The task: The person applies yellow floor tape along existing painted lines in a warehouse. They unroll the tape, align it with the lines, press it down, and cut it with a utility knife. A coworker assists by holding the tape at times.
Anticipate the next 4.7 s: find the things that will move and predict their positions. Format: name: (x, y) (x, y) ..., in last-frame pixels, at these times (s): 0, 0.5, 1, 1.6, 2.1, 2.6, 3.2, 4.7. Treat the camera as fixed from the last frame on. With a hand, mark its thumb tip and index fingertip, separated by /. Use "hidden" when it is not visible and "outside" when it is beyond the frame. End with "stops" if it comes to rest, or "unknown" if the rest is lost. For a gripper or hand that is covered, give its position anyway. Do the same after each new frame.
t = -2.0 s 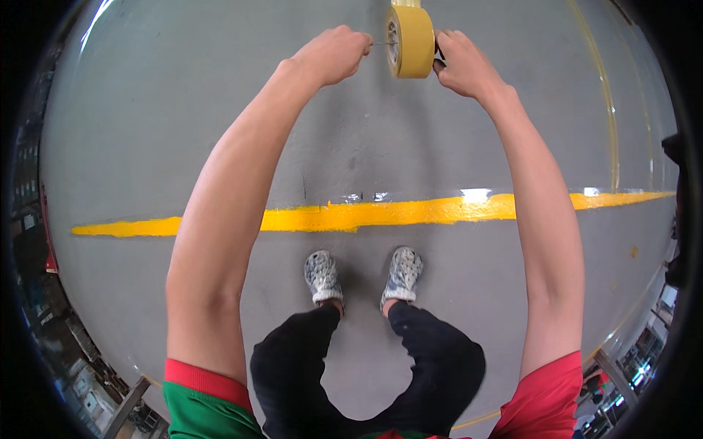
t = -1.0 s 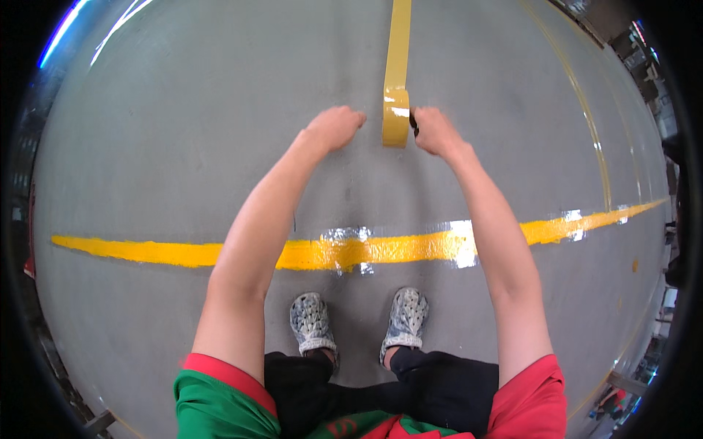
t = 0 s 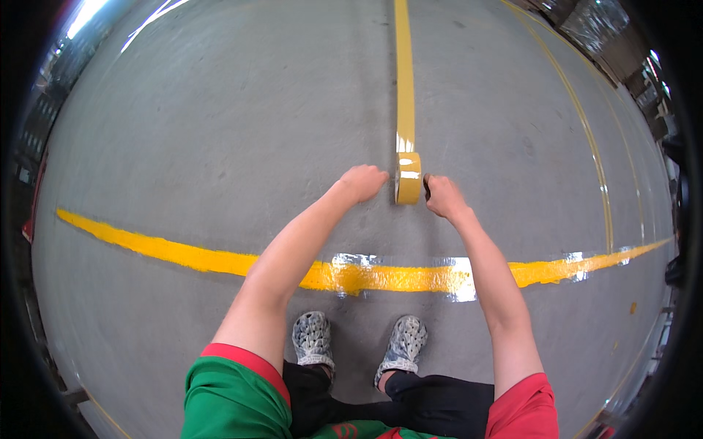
roll of yellow tape: (408, 179) (399, 195) (380, 165) (383, 191) (403, 208) (393, 348) (383, 337) (391, 315)
thin metal blade: (419, 170) (438, 179) (454, 187) (460, 206) stops
left hand: (372, 188)/(377, 186) (396, 191)/(393, 192) (394, 151)/(375, 157) (390, 162)/(388, 177) (402, 168)/(399, 178) (404, 138)/(403, 145) (403, 195)/(397, 191) (396, 289)/(388, 287)
right hand: (434, 194)/(430, 186) (421, 213)/(416, 207) (470, 212)/(471, 205) (376, 224)/(385, 200) (407, 214)/(400, 210) (395, 342)/(384, 351) (391, 329)/(377, 339) (383, 337)/(386, 323)

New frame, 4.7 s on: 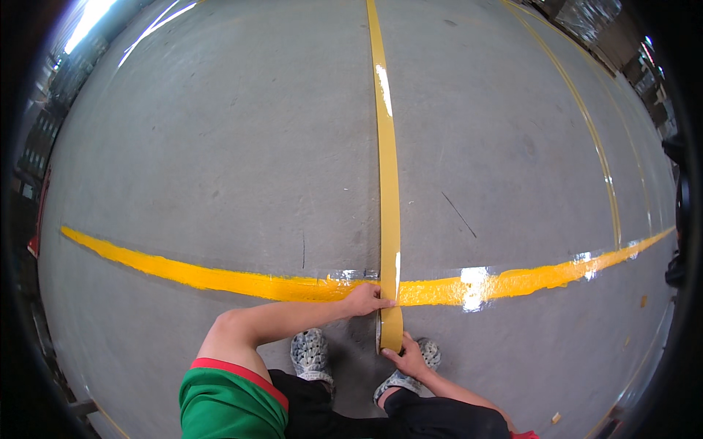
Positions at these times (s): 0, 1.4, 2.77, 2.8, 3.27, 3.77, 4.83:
left hand: (394, 303)/(387, 301) (392, 304)/(381, 303) (361, 276)/(388, 262) (361, 276)/(388, 262) (369, 285)/(389, 268) (379, 282)/(396, 265) (399, 308)/(378, 309)
right hand: (382, 352)/(386, 337) (391, 341)/(390, 342) (388, 312)/(388, 331) (388, 311)/(388, 330) (389, 307)/(386, 328) (388, 308)/(386, 327) (388, 320)/(395, 337)

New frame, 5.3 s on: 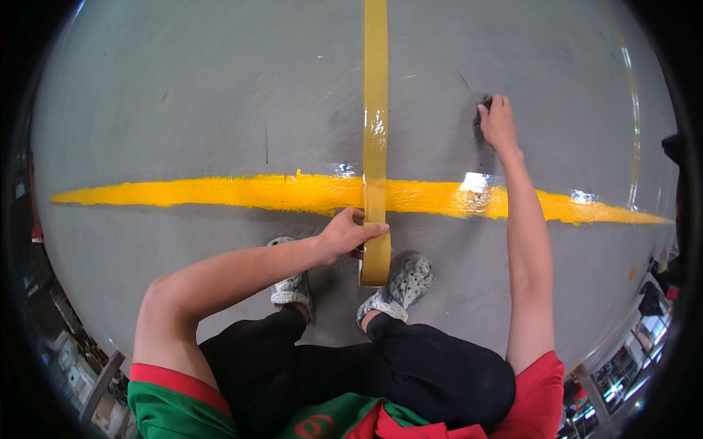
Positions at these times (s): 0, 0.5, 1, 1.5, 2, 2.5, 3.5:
roll of yellow tape: (375, 256) (375, 258) (374, 256) (373, 271) (345, 300) (317, 220) (340, 181)
thin metal blade: (471, 93) (437, 121) (391, 160) (388, 183) (390, 176) (392, 168) (363, 298)
left hand: (390, 226)/(363, 221) (390, 242)/(371, 226) (391, 243)/(373, 224) (391, 273)/(378, 241) (365, 305)/(364, 268) (324, 213)/(319, 174) (320, 129)/(337, 124)
right hand: (483, 104)/(490, 102) (427, 143)/(423, 136) (382, 171)/(383, 166) (378, 190)/(380, 182) (417, 172)/(411, 159) (421, 194)/(411, 170) (360, 238)/(364, 187)

